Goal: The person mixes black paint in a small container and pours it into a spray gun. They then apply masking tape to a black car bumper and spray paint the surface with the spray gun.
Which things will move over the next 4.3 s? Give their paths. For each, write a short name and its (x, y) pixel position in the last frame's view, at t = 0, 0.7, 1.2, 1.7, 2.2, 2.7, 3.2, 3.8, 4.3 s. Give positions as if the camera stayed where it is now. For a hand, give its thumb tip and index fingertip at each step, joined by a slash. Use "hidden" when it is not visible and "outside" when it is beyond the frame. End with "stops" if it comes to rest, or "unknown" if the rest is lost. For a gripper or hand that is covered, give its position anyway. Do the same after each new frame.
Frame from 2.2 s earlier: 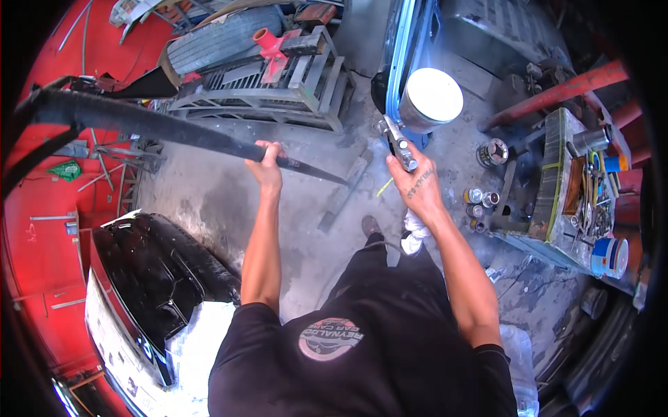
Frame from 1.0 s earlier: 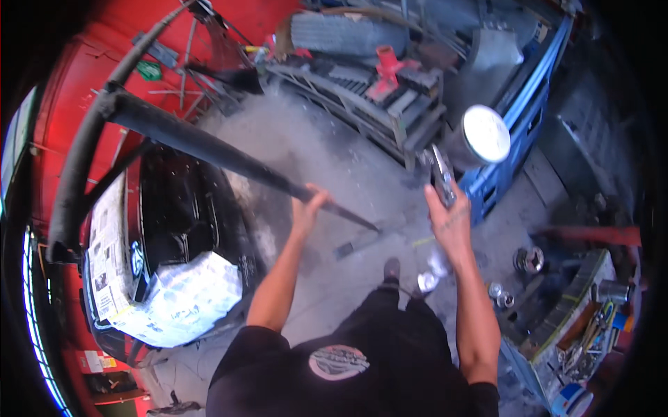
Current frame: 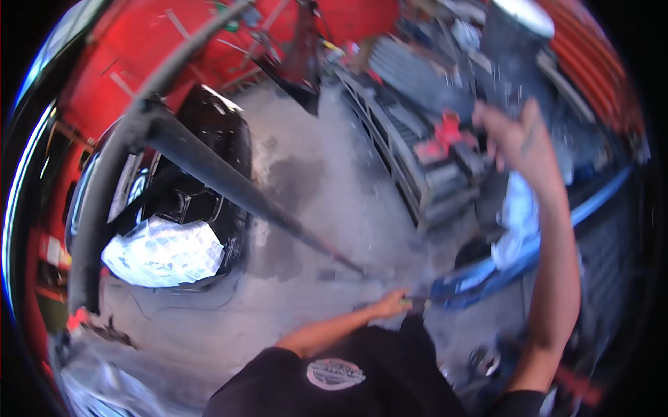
spray gun with white-lidded cup: (506, 68) (413, 154) (405, 125) (372, 103) (360, 75) (376, 42) (399, 11) (364, 22) (352, 43)
black air hose: (423, 299) (422, 248) (410, 287) (423, 250) (418, 201) (413, 184) (427, 151) (415, 136) (403, 121)
left hand: (409, 307)/(409, 290) (417, 244)/(422, 237) (385, 282)/(385, 274) (371, 282)/(372, 273) (363, 251)/(366, 244) (401, 208)/(395, 205) (410, 161)/(404, 159) (403, 145)/(398, 143) (394, 126)/(396, 127)
right hand: (474, 104)/(483, 119) (406, 186)/(406, 183) (391, 161)/(392, 159) (375, 108)/(378, 112) (360, 89)/(369, 97) (382, 46)/(379, 49) (401, 26)/(407, 33) (373, 37)/(376, 41) (359, 58)/(364, 62)

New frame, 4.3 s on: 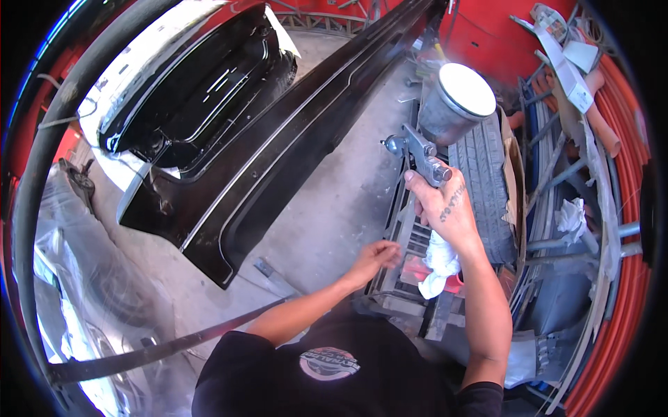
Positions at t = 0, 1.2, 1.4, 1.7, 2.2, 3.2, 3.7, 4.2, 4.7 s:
spray gun with white-lidded cup: (430, 138) (488, 164) (480, 162) (479, 155) (488, 153) (463, 134) (455, 138) (462, 141) (476, 147)
black car bumper: (282, 146) (312, 94) (320, 84) (345, 83) (370, 79) (374, 58) (374, 61) (371, 71) (355, 83)
left hand: (393, 252)/(398, 247) (385, 79)/(370, 75) (381, 71)/(373, 66) (405, 71)/(403, 67) (430, 78)/(424, 72) (438, 77)/(434, 70) (432, 75)/(431, 70) (411, 77)/(415, 72) (397, 73)/(403, 70)
right hand: (413, 178)/(415, 184) (471, 183)/(471, 172) (465, 179)/(465, 169) (468, 172)/(468, 158) (480, 169)/(482, 159) (455, 162)/(462, 147) (448, 166)/(456, 150) (452, 158)/(458, 148) (461, 157)/(464, 151)

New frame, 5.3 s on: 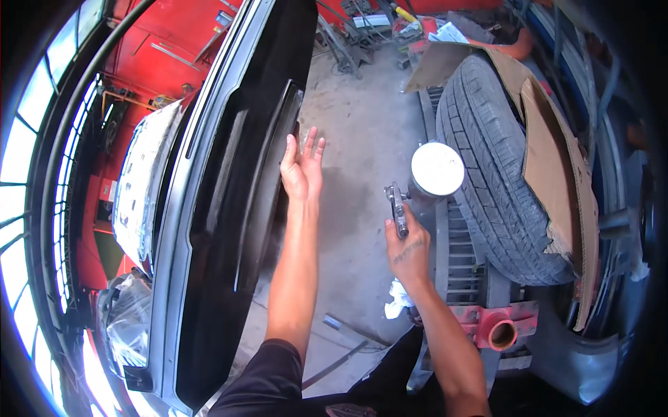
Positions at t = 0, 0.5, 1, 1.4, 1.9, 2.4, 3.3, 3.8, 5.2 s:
spray gun with white-lidded cup: (412, 193) (409, 194) (401, 211) (403, 216) (406, 217) (404, 218) (402, 222) (441, 239) (465, 275)
black car bumper: (232, 193) (228, 181) (225, 180) (228, 175) (228, 179) (233, 181) (246, 224) stops
left hand: (287, 137)/(293, 124) (328, 129)/(323, 116) (280, 96)/(292, 98) (265, 101)/(274, 98) (264, 106)/(272, 102) (268, 112)/(274, 106) (340, 178)/(336, 174) (387, 304)/(393, 310) (403, 297)/(408, 298)
right hand: (392, 223)/(401, 204) (389, 222)/(397, 204) (381, 239)/(390, 220) (385, 244)/(393, 223) (388, 246)/(395, 224) (387, 247)/(394, 223) (383, 250)/(393, 228) (413, 260)/(427, 238) (444, 266)/(453, 267)

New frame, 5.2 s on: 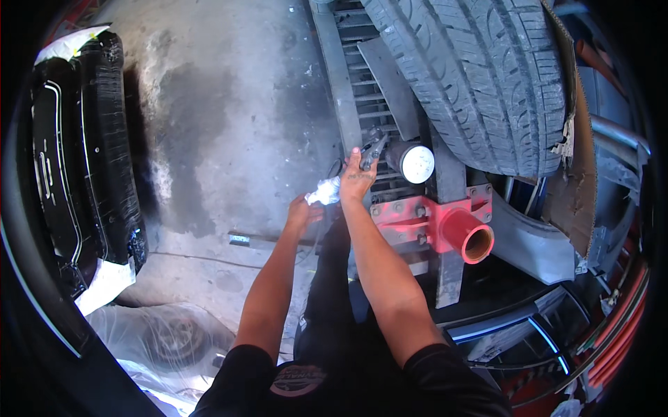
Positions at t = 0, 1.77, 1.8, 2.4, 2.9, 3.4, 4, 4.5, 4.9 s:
spray gun with white-lidded cup: (388, 156) (381, 168) stops
black car bumper: (31, 302) (31, 302) (31, 302) hidden hidden (30, 184) (41, 142) (56, 97) hidden
left hand: (308, 196)/(313, 194) (95, 80)/(101, 72) (81, 76)/(93, 69) unknown
right hand: (355, 148)/(366, 147) (321, 110)/(324, 80) (298, 87)/(301, 58) unknown

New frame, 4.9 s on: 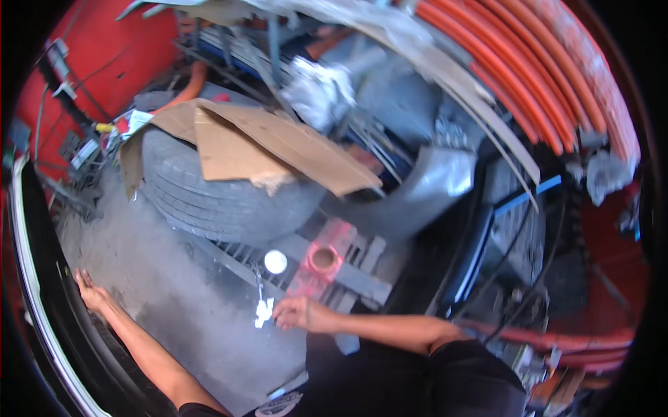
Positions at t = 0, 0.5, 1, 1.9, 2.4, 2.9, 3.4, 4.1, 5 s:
black car bumper: (52, 302) (28, 255) stops
blue car door: (475, 250) (475, 250) (475, 250) (452, 337) (458, 338) (521, 338) stops
yellow masking tape roll: hidden hidden hidden hidden hidden hidden hidden (522, 375) (539, 389)
left hand: (76, 276)/(74, 273) (198, 334)/(197, 330) (286, 340)/(283, 335) (264, 330)/(263, 324) (285, 357)/(283, 352) (322, 381)/(318, 374) (350, 402)/(349, 396) (410, 398)/(409, 394) (525, 394)/(536, 377)
right hand: (279, 320)/(273, 318) (370, 277)/(359, 274) (453, 270)/(449, 264) (485, 337)/(483, 330) (484, 338)/(483, 332) (456, 375)/(458, 368) (421, 394)/(423, 389) (524, 380)/(525, 377) (535, 399)/(535, 396)

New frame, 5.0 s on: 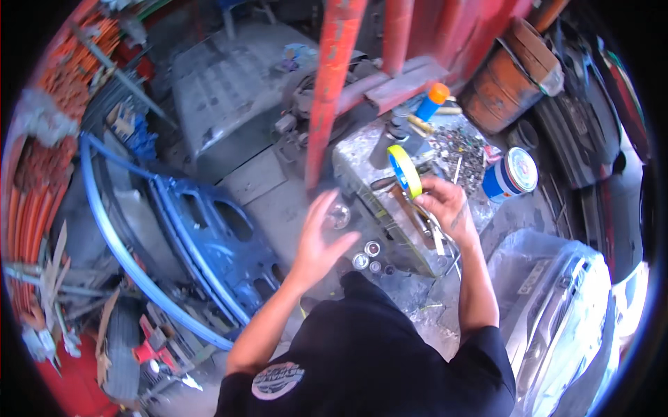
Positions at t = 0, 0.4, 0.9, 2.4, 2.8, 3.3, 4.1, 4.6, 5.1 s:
yellow masking tape roll: (404, 172) (290, 245) (255, 274) (247, 261) (245, 259) (243, 258) (240, 255) (241, 266) (240, 262)
left hand: (352, 239)/(331, 195) (272, 238)/(284, 215) (235, 271)/(244, 248) (236, 266)/(229, 237) (245, 267)/(224, 242) (242, 270)/(223, 240) (260, 278)/(251, 259) (261, 289)/(257, 274) (221, 270)/(233, 256)
right hand: (417, 199)/(415, 189) (314, 273)/(307, 255) (277, 298)/(268, 282) (271, 279)/(260, 266) (267, 271)/(258, 264) (269, 269)/(258, 265) (261, 267)/(256, 255) (268, 273)/(262, 268) (265, 279)/(255, 248)

